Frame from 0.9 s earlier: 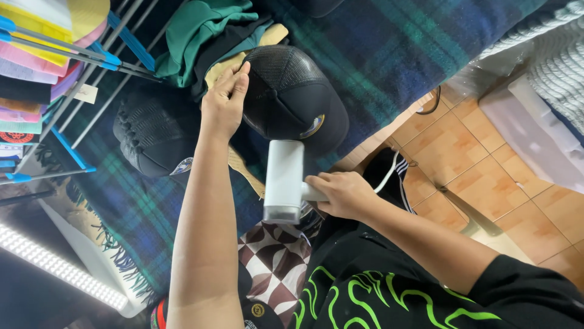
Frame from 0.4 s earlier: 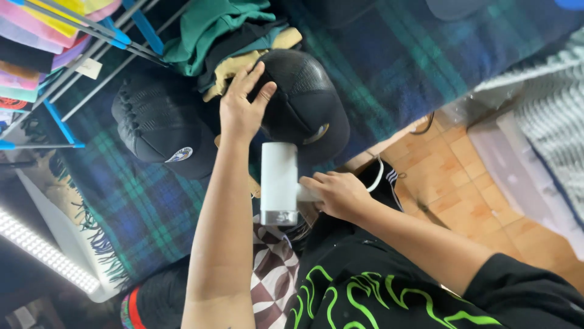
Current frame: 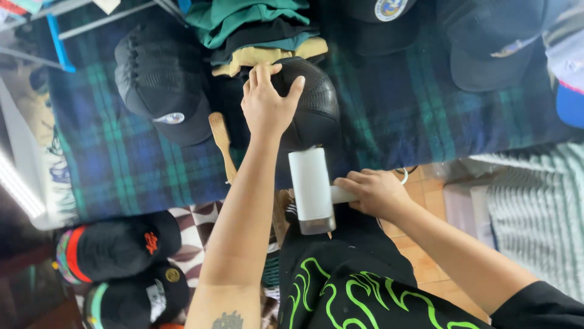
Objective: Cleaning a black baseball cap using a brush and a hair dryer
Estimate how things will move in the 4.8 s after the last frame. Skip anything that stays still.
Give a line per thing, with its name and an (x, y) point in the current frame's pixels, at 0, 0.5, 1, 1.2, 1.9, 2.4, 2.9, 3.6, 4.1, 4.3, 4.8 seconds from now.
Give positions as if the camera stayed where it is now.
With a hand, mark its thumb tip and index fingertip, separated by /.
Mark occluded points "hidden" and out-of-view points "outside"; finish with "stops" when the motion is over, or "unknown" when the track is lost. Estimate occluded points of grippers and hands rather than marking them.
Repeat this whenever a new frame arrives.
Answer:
white handheld hair dryer: (314, 190) (375, 150) (328, 190) (309, 196) (382, 141) (383, 145) (389, 115) (376, 153) (349, 185) (323, 193) (262, 189)
left hand: (302, 80)/(279, 69) (296, 84)/(279, 70) (294, 82)/(280, 73) (292, 82)/(280, 73) (289, 83)/(280, 72) (285, 82)/(282, 68) (316, 102)/(311, 77) (316, 106)/(315, 78) stops
right hand: (352, 204)/(339, 182) (410, 133)/(392, 131) (367, 181)/(348, 170) (340, 188)/(328, 179) (406, 172)/(405, 150) (376, 182)/(377, 169) (373, 154)/(377, 153) (348, 181)/(354, 182) (322, 213)/(329, 208) (307, 221)/(310, 222) (272, 213)/(276, 196)

